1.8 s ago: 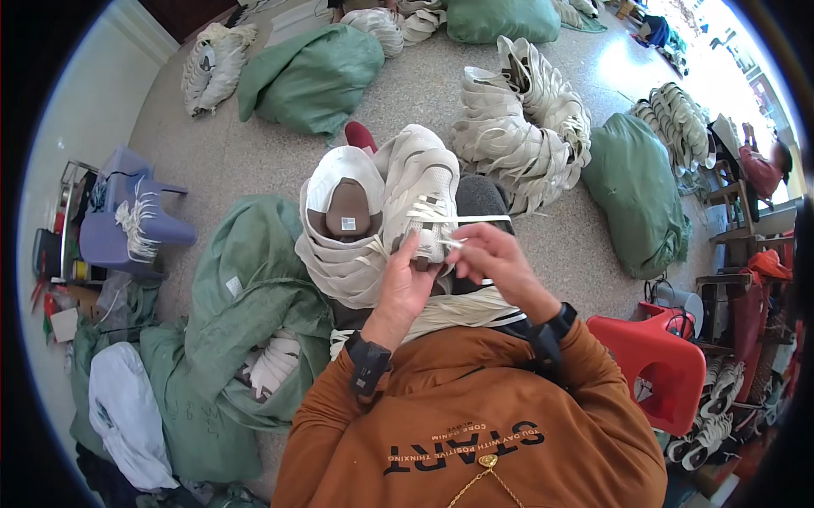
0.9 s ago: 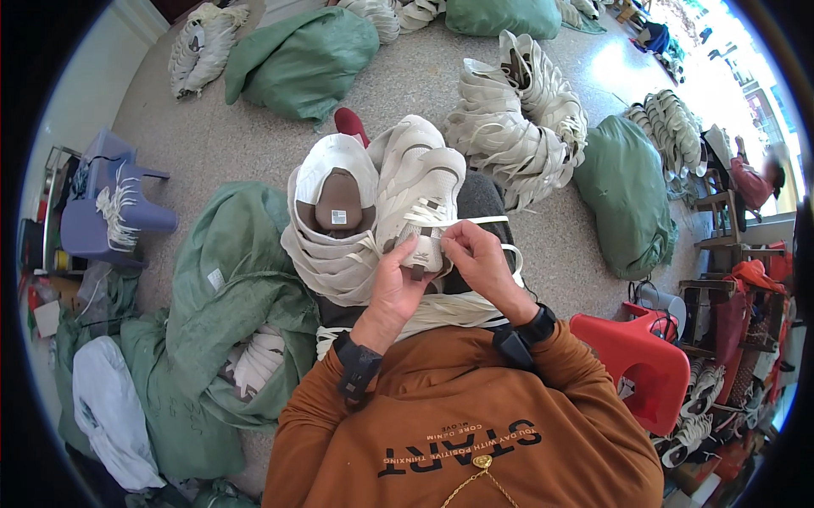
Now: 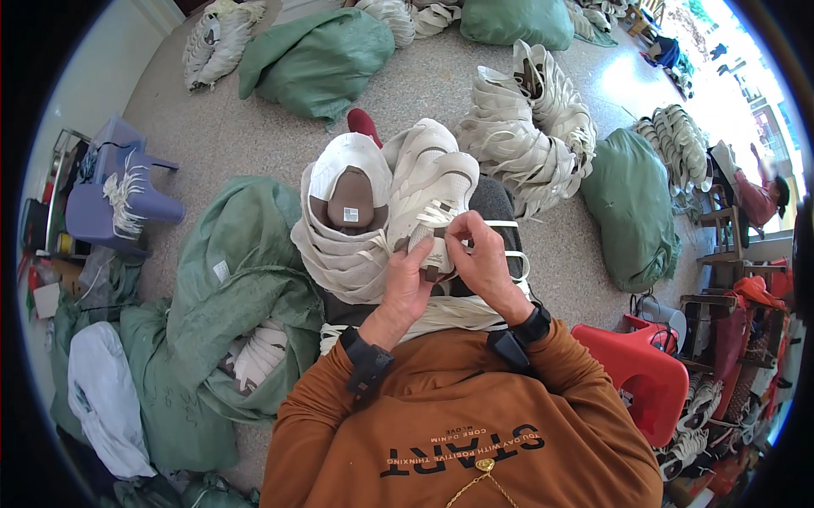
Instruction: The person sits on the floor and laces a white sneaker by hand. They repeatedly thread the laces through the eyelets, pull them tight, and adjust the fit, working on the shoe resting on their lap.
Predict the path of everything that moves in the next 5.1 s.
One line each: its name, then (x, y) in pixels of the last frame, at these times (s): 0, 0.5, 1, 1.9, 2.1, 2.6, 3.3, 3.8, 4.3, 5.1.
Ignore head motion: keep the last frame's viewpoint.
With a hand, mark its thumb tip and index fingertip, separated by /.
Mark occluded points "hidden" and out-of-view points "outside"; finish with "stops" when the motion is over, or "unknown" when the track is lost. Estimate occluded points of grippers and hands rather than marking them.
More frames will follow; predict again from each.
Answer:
flat white shoelace: (443, 224) (429, 225) (401, 235) (428, 225) (435, 225) (409, 229) (426, 227) (447, 233) (433, 220) (413, 223)
right hand: (451, 237)/(450, 229) (423, 205)/(430, 199) (297, 32)/(275, 61) (446, 227)/(455, 240) (446, 225)/(454, 239) (420, 236)/(425, 245) (448, 240)/(454, 246) (521, 266)/(522, 267) (455, 218)/(455, 218) (440, 228)/(446, 226)

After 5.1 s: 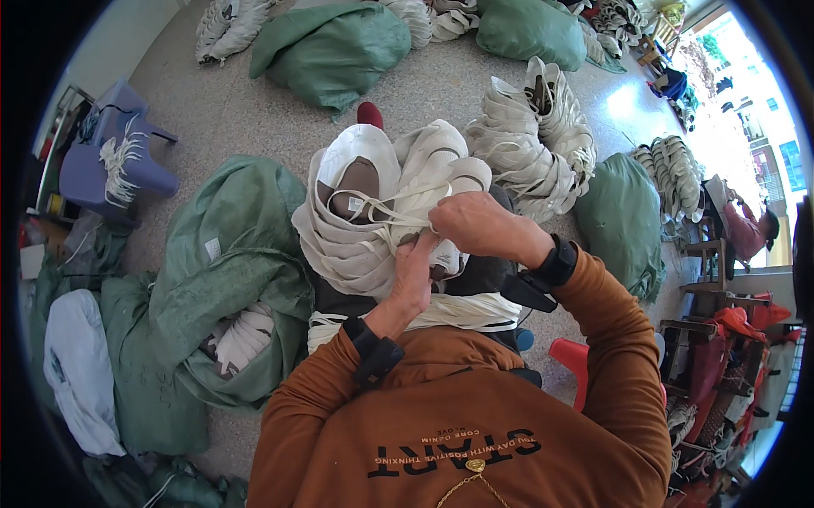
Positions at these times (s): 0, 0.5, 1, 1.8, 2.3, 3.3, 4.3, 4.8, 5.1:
white sneaker upper: (445, 216) (444, 215) (441, 215) (444, 215) (442, 215) (440, 210) (441, 208) (436, 202) (437, 209)
flat white shoelace: (417, 220) (438, 219) (435, 221) (443, 222) (445, 227) (441, 235) (438, 226) (440, 217) (435, 226)
left hand: (436, 233)/(442, 228) (438, 233)/(442, 229) (433, 235)/(441, 229) (412, 237)/(419, 219) (385, 224)/(399, 214) (446, 264)/(444, 253) (450, 257)/(448, 249) (446, 238)/(449, 236) (390, 243)/(388, 240)
right hand: (444, 227)/(450, 226) (464, 232)/(470, 229) (478, 245)/(485, 260) (461, 253)/(468, 256) (500, 247)/(493, 275) (609, 263)/(600, 258) (463, 250)/(467, 248) (448, 258)/(462, 235) (456, 255)/(468, 234)

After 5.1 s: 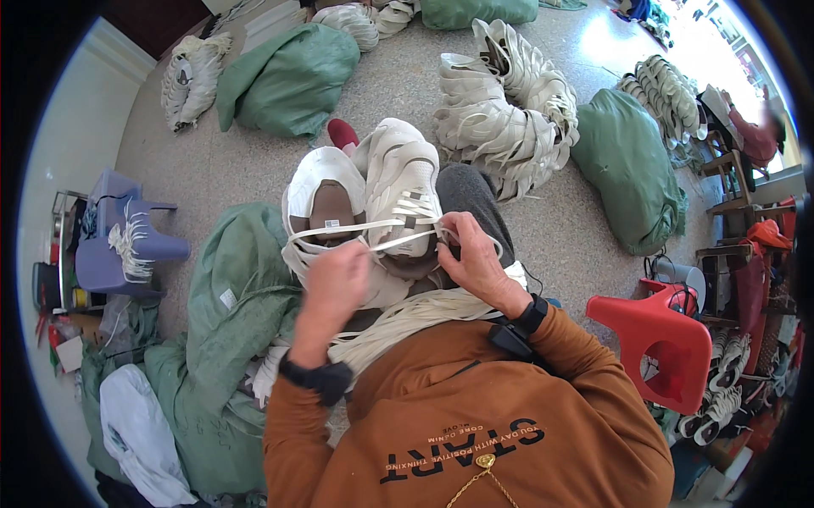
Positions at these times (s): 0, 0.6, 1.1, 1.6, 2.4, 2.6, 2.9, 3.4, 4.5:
left hand: (370, 255)/(368, 253) (415, 242)/(413, 234) (278, 290)/(278, 288) (413, 264)/(407, 252) (417, 249)/(416, 239) (418, 248)/(415, 239) (416, 242)/(413, 239) (387, 284)/(386, 273) (371, 231)/(376, 221)
right hand: (440, 247)/(445, 223) (432, 249)/(442, 239) (440, 245)/(442, 226) (443, 235)/(445, 227) (441, 227)/(442, 229) (430, 229)/(437, 227) (433, 236)/(446, 238) (437, 245)/(441, 226) (505, 177)/(494, 180)

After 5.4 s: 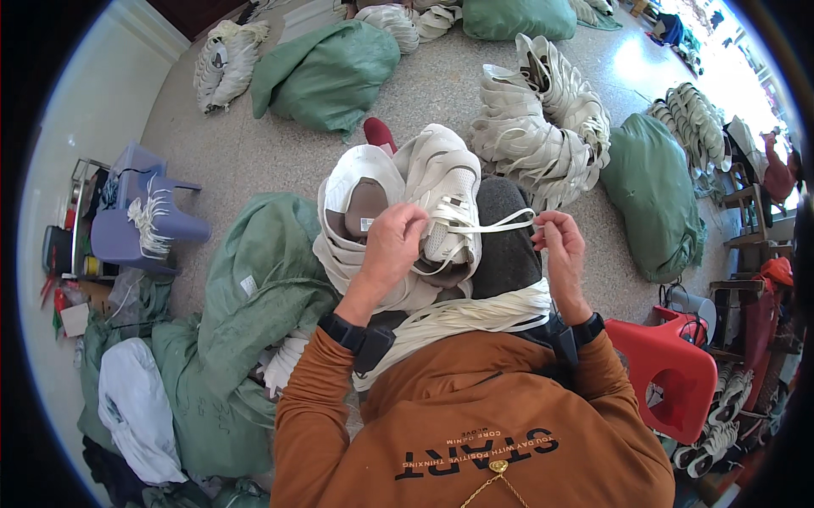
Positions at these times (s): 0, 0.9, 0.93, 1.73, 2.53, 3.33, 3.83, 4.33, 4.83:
flat white shoelace: (460, 225) (466, 236) (469, 238) (450, 239) (447, 245) (441, 244) (443, 238) (443, 238) (464, 244)
left hand: (424, 222)/(422, 219) (424, 235)/(420, 231) (426, 236)/(422, 231) (428, 239)/(422, 212) (436, 257)/(445, 242) (418, 269)/(418, 254) (437, 256)/(439, 252) (464, 335)/(474, 320) (462, 259)/(455, 239)
right hand: (543, 225)/(537, 219) (562, 273)/(568, 275) (583, 278)/(588, 281) (481, 279)/(490, 279) (473, 299)/(479, 296) (447, 319)/(448, 312) (458, 324)/(466, 317) (461, 257)/(448, 261) (519, 291)/(509, 299)

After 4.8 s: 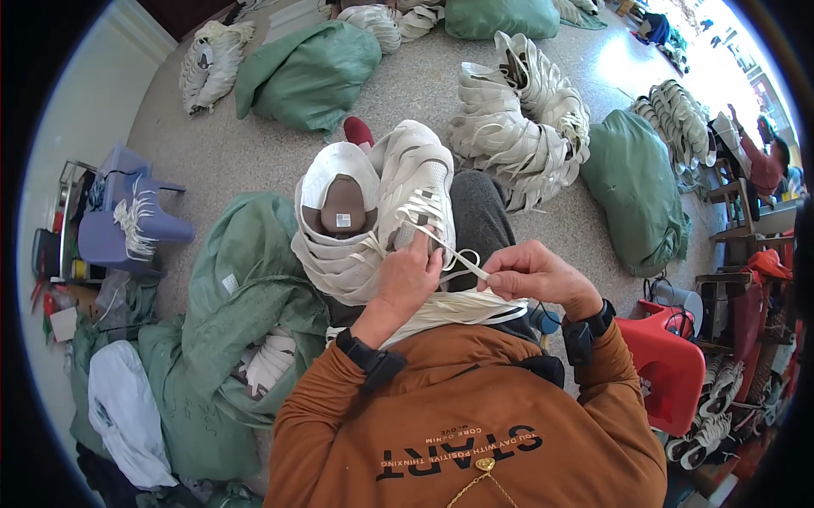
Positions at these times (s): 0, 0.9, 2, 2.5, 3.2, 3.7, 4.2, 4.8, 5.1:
flat white shoelace: (435, 236) (429, 229) (424, 228) (421, 227) (421, 227) (421, 226) (416, 225) (431, 224) (421, 226)
left hand: (437, 253)/(430, 233) (335, 248)/(347, 244) (441, 256)/(437, 243) (442, 255)/(441, 240) (439, 250)/(442, 240) (439, 247)/(441, 240) (391, 268)/(387, 259) (420, 229)/(426, 220) (415, 251)/(411, 243)
right hand: (491, 282)/(482, 290) (609, 213)/(599, 220) (463, 248)/(466, 245) (464, 244)/(468, 243) (464, 245)/(464, 241) (455, 255)/(460, 247) (460, 230)/(460, 219) (450, 250)/(449, 248) (448, 244)/(448, 247)

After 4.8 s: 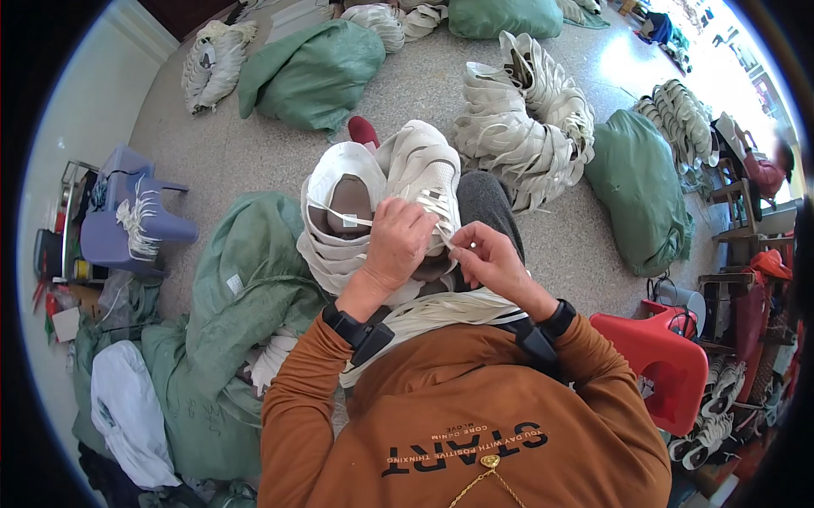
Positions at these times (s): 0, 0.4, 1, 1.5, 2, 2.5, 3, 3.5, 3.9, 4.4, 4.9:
flat white shoelace: (439, 225) (429, 227) (430, 229) (432, 222) (421, 235) (430, 224) (421, 220) (437, 221) stops
left hand: (428, 230)/(434, 220) (422, 252)/(418, 243) (428, 254)/(427, 251) (425, 245)/(423, 241) (346, 282)/(344, 282) (406, 244)/(406, 231) (384, 241)/(393, 226) (379, 232)/(379, 227) (400, 221)/(402, 223) (406, 234)/(404, 224) (405, 237)/(402, 230)
right hand: (457, 251)/(457, 249) (455, 244)/(455, 248) (459, 255)/(461, 252) (447, 248)/(457, 244) (449, 245)/(460, 241) (464, 242)/(465, 223) (447, 216)/(445, 210) (530, 201)/(520, 205) (532, 212)/(526, 205) (434, 242)/(429, 232) (467, 253)/(474, 251)

